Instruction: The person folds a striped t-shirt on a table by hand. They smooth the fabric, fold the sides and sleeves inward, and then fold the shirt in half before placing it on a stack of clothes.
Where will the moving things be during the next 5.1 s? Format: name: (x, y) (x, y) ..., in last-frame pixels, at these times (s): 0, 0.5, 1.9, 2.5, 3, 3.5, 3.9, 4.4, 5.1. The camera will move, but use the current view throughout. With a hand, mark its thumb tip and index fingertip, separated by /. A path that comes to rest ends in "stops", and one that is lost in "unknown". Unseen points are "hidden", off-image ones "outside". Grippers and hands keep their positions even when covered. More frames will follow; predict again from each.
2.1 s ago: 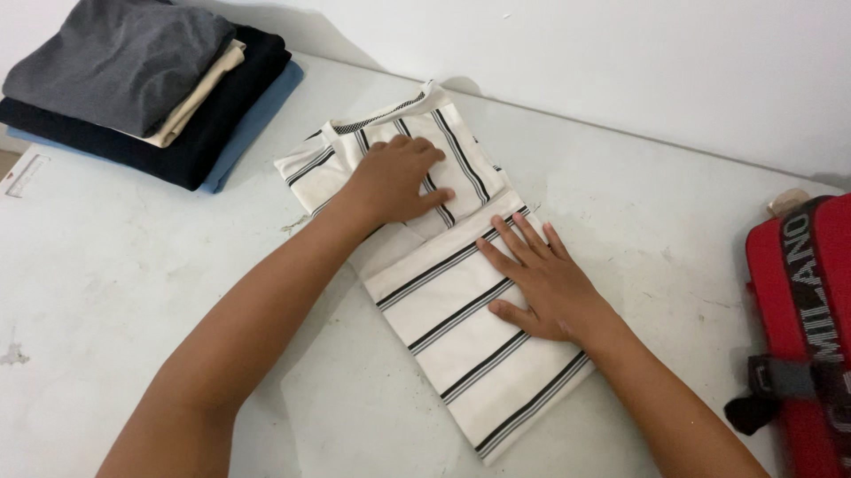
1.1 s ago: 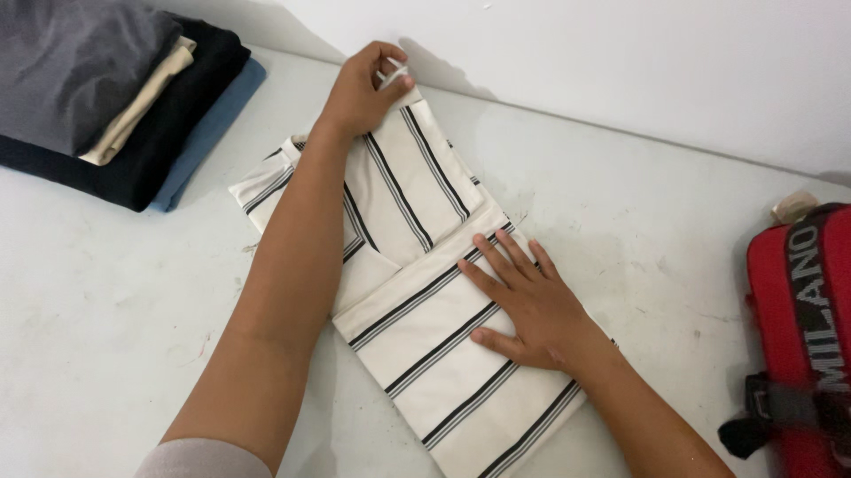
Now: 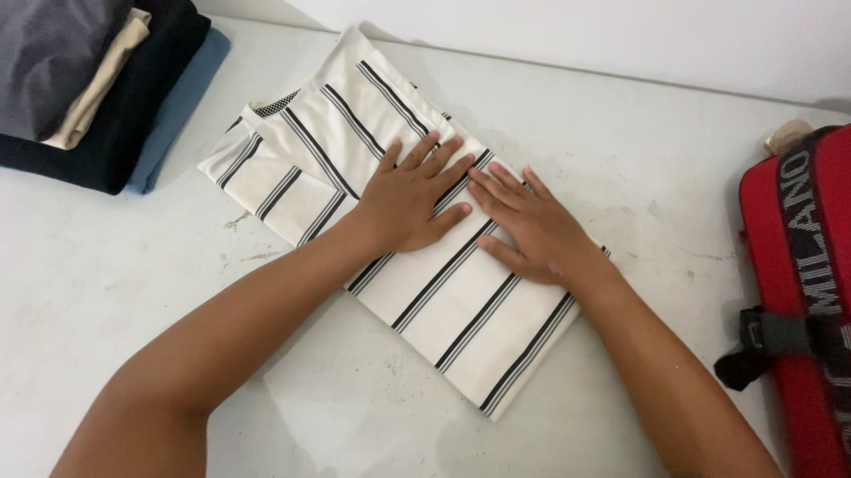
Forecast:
white t-shirt with black stripes: (412, 219) (408, 194) (406, 185) (401, 199) (400, 189) (406, 193) (409, 191) (399, 185) (390, 180)
left hand: (465, 208)/(468, 153) (469, 182)/(466, 122) (470, 177)/(463, 119) (459, 174)/(461, 129) (452, 170)/(464, 138) (444, 167)/(459, 113) (440, 167)/(441, 107) (439, 170)/(453, 113) (435, 170)/(447, 114)
right hand: (478, 237)/(472, 181) (503, 208)/(504, 151) (475, 278)/(475, 208) (462, 320)/(438, 267) (409, 380)/(371, 311) (463, 205)/(458, 147) (480, 171)/(479, 117) (472, 187)/(478, 122) (527, 144)/(556, 65)

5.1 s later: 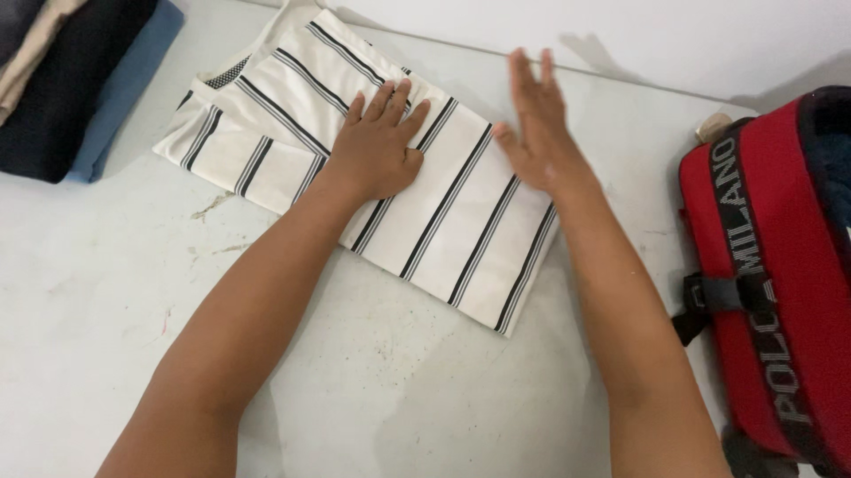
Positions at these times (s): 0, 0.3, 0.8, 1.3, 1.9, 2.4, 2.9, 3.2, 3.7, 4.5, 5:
white t-shirt with black stripes: (366, 162) (363, 159) (365, 166) (370, 160) (378, 166) (354, 171) (373, 176) (393, 174) (383, 175) (387, 174) (385, 162)
left hand: (409, 152)/(419, 101) (405, 152)/(418, 101) (404, 152)/(420, 102) (407, 147)/(420, 98) (421, 154)/(419, 106) (467, 172)/(467, 116) (374, 105)/(354, 56) (408, 138)/(397, 83) (432, 194)/(424, 128) stops
right hand: (495, 127)/(517, 58) (489, 147)/(496, 81) (556, 152)/(555, 150) (558, 169)/(565, 166) (559, 172)/(566, 153) (482, 197)/(502, 144) (503, 200)/(509, 145) (533, 177)/(541, 137) (433, 131)/(433, 86) (531, 168)/(533, 131) (582, 193)/(579, 160)

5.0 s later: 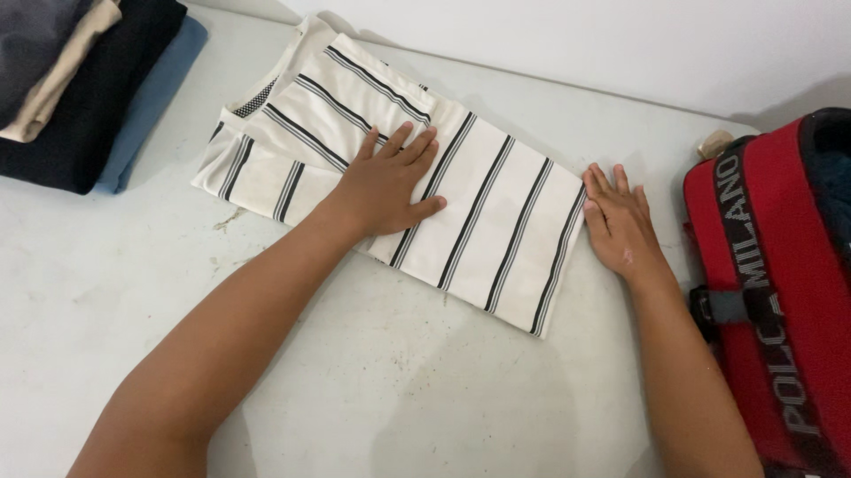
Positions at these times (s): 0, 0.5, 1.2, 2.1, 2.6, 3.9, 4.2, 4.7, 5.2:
white t-shirt with black stripes: (396, 175) (396, 174) (400, 176) (411, 191) (410, 196) (483, 216) (477, 216) (477, 220) (504, 211)
left hand: (440, 203)/(431, 143) (436, 199)/(429, 143) (424, 179)/(429, 146) (426, 182)/(435, 161) (424, 182)/(433, 158) (381, 129)/(387, 109) (304, 115)/(317, 83) (324, 106)/(313, 99) (302, 89)/(297, 72)
right hand: (590, 204)/(587, 171) (480, 286)/(475, 229) (409, 314)/(376, 270) (560, 233)/(581, 250) (574, 200)/(572, 205) (630, 210)/(623, 188) (619, 216)/(617, 195) (626, 220)/(628, 200) (668, 195)/(650, 162)

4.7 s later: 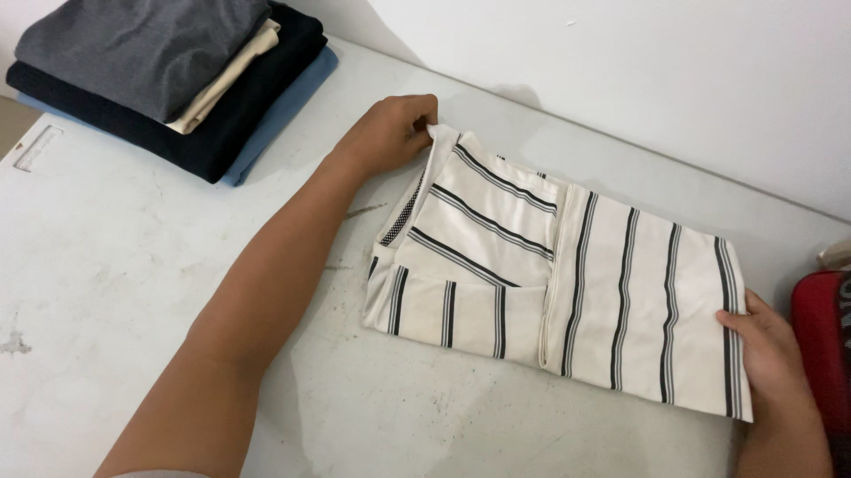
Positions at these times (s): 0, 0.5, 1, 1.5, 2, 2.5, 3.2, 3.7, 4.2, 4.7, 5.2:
white t-shirt with black stripes: (556, 276) (583, 273) (503, 249) (494, 258) (506, 252) (521, 257) (510, 268) (514, 282) (521, 290) (513, 235) (516, 229)
left hand: (436, 137)/(427, 130) (422, 119)/(423, 104) (418, 135)/(418, 116) (474, 185)/(442, 177) (480, 192)/(460, 164) (480, 193)/(466, 148) (519, 232)/(527, 191) (485, 181)/(482, 150) (505, 191)/(505, 164) (453, 115)/(443, 108) (455, 174)/(434, 168)
right hand: (721, 315)/(725, 293) (784, 304)/(766, 262) (476, 176)/(478, 144) (506, 203)/(508, 160) (488, 377)/(481, 323) (546, 364)/(516, 337) (509, 293)/(533, 237) (530, 280)/(556, 244) (498, 200)/(509, 168) (551, 150)/(565, 146) (568, 153)/(575, 145)

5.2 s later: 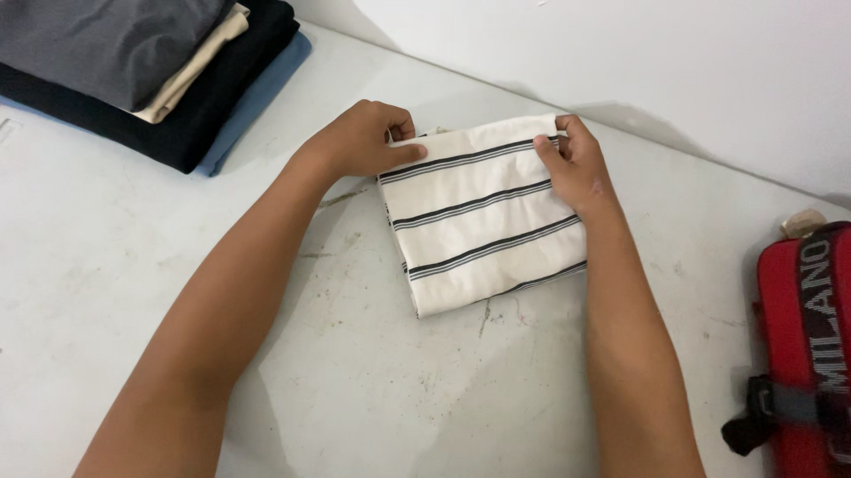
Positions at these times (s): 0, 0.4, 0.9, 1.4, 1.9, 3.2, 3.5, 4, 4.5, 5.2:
white t-shirt with black stripes: (488, 215) (486, 210) (483, 211) (481, 200) (484, 197) (481, 193) (485, 191) (480, 192) (478, 197) (487, 189)
left hand: (424, 158)/(404, 153) (426, 142)/(409, 138) (420, 149)/(400, 141) (419, 135)/(388, 113) (499, 177)/(476, 127) (436, 146)/(433, 103) (437, 143)/(437, 103) (395, 118)/(379, 112) (401, 113)/(392, 106) (410, 100)/(397, 82)
right hand: (539, 139)/(547, 131) (555, 126)/(572, 100) (551, 142)/(571, 112) (547, 154)/(562, 134) (472, 170)/(483, 126) (427, 198)/(453, 142) (504, 212)/(530, 166) (552, 165)/(572, 130) (544, 130)/(552, 123) (572, 133)/(607, 99)

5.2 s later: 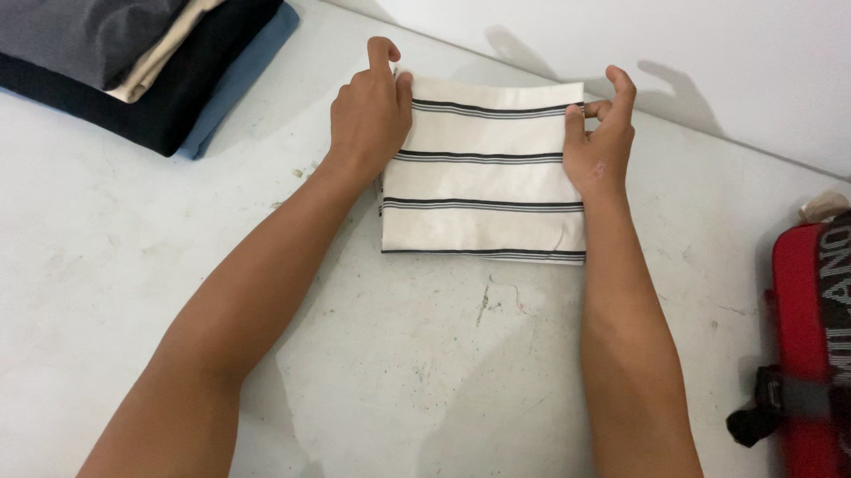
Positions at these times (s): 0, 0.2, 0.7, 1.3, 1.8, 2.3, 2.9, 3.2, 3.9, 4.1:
left hand: (404, 78)/(389, 59) (401, 83)/(384, 66) (501, 169)/(486, 124) (466, 164)/(434, 98) (536, 209)/(500, 132) (463, 145)/(435, 91) (529, 210)/(493, 125) (523, 204)/(490, 126) (450, 160)/(430, 100) (491, 173)/(474, 114)
right hand: (574, 109)/(611, 72) (563, 114)/(615, 71) (476, 151)/(493, 96) (515, 143)/(563, 102) (456, 176)/(482, 122) (501, 148)/(544, 105) (485, 149)/(507, 105) (478, 155)/(500, 113) (533, 148)/(569, 110) (515, 154)/(550, 109)

